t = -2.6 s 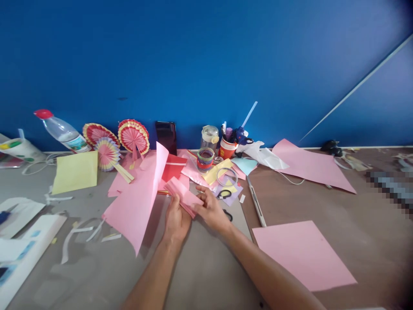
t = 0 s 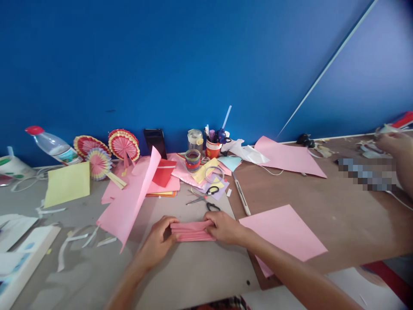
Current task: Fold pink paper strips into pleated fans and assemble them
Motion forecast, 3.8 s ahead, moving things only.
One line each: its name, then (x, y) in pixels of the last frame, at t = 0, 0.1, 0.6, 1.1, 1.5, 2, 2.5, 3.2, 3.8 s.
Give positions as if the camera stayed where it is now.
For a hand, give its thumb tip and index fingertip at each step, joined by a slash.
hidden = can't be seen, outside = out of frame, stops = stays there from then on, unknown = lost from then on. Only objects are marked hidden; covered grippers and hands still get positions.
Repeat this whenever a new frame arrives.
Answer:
pleated pink paper stack: (192, 231) (193, 232) (195, 249) (196, 247) (196, 249) (194, 227) (195, 230) stops
left hand: (178, 233)/(180, 224) (179, 234)/(180, 230) (175, 254)/(182, 254) (176, 254)/(182, 253) (174, 258)/(182, 257) (170, 228)/(172, 214) (178, 245)/(181, 228) (181, 248)/(183, 239) (190, 248)/(191, 237)
right hand: (211, 228)/(208, 230) (212, 229)/(209, 230) (215, 243)/(213, 246) (217, 241)/(213, 246) (218, 245)/(211, 248) (206, 223)/(204, 215) (210, 226)/(205, 212) (206, 245)/(205, 244) (210, 239)/(209, 242)

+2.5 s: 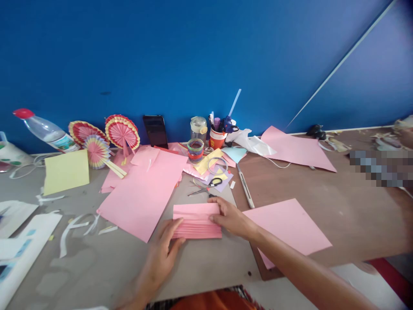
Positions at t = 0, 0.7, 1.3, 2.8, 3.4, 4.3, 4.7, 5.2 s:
pleated pink paper stack: (197, 221) (195, 226) (196, 224) (197, 223) (197, 222) (196, 238) (197, 244) (196, 243)
left hand: (180, 236)/(182, 219) (182, 239)/(184, 230) (192, 240)/(192, 228) (185, 230)/(189, 236) (184, 235)/(190, 236) (184, 228)/(185, 239) (185, 234)/(189, 234) (182, 232)/(185, 242)
right hand: (212, 218)/(207, 204) (208, 237)/(207, 235) (211, 231)/(210, 234) (209, 226)/(209, 231) (212, 231)/(211, 234) (208, 226)/(212, 233) (204, 226)/(206, 230) (204, 229)/(207, 230)

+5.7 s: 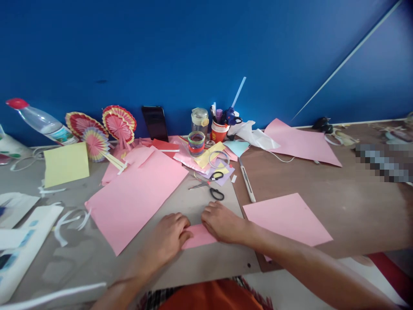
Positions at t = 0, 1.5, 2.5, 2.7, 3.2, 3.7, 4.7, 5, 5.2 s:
left hand: (191, 232)/(188, 234) (185, 228)/(189, 234) (179, 230)/(182, 238) (182, 232)/(183, 236) (173, 232)/(182, 237) (177, 239)/(182, 242) (177, 232)/(181, 237) (176, 234)/(182, 239) (172, 229)/(181, 232)
right hand: (204, 221)/(207, 223) (205, 222)/(207, 225) (208, 224)/(208, 226) (209, 228)/(208, 227) (211, 228)/(208, 227) (212, 240)/(209, 239) (208, 231)/(207, 225) (209, 233)/(209, 230) (210, 227)/(208, 228)

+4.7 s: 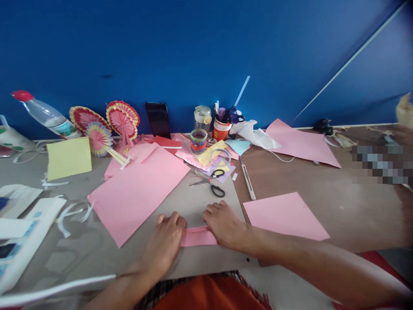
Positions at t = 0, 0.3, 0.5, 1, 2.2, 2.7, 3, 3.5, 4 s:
pleated pink paper stack: (197, 237) (197, 237) (195, 227) (193, 211) (191, 216) (190, 216) (190, 214) (194, 224) (194, 228)
left hand: (179, 226)/(183, 232) (178, 228)/(183, 233) (174, 223)/(182, 227) (172, 219)/(180, 219) (170, 224)/(180, 224) (176, 223)/(179, 227) (175, 221)/(179, 224) (173, 222)/(177, 227) (176, 229)/(180, 232)
right hand: (208, 227)/(208, 221) (210, 228)/(210, 225) (211, 222)/(209, 223) (209, 210)/(209, 214) (208, 212)/(207, 212) (209, 215)/(209, 216) (206, 215)/(206, 215) (209, 214)/(209, 215) (212, 227)/(210, 227)

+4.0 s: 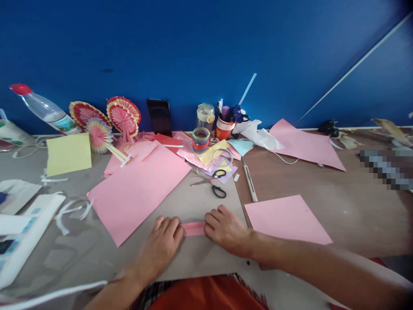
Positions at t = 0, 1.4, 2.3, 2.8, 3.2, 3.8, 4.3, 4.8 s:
pleated pink paper stack: (194, 229) (194, 224) (193, 187) (196, 172) (198, 159) (201, 169) (201, 173) (203, 175)
left hand: (176, 230)/(179, 233) (181, 226)/(185, 219) (180, 195)/(189, 187) (190, 172)/(195, 168) (189, 162)/(190, 153) (199, 167)/(202, 171) stops
right hand: (212, 228)/(210, 229) (212, 216)/(211, 222) (208, 189)/(207, 195) (202, 169)/(201, 169) (203, 162)/(202, 152) (200, 161)/(202, 160) stops

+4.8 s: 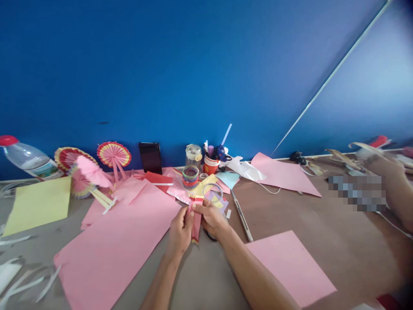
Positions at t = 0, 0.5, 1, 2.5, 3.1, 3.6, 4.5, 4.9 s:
pleated pink paper stack: (196, 218) (196, 213) (196, 212) (198, 220) (192, 210) (194, 210) (196, 221) (196, 224)
left hand: (193, 211)/(195, 210) (192, 211)/(195, 217) (195, 215)/(199, 214) (195, 214)/(199, 215) (188, 210)/(191, 210) (188, 220)/(189, 201) (193, 212)/(199, 214) (199, 222)/(198, 228)
right hand: (192, 206)/(194, 204) (195, 203)/(196, 197) (193, 205)/(196, 203) (197, 202)/(199, 197) (193, 206)/(196, 211) (195, 203)/(201, 213) (198, 200)/(202, 209) (197, 201)/(204, 209)

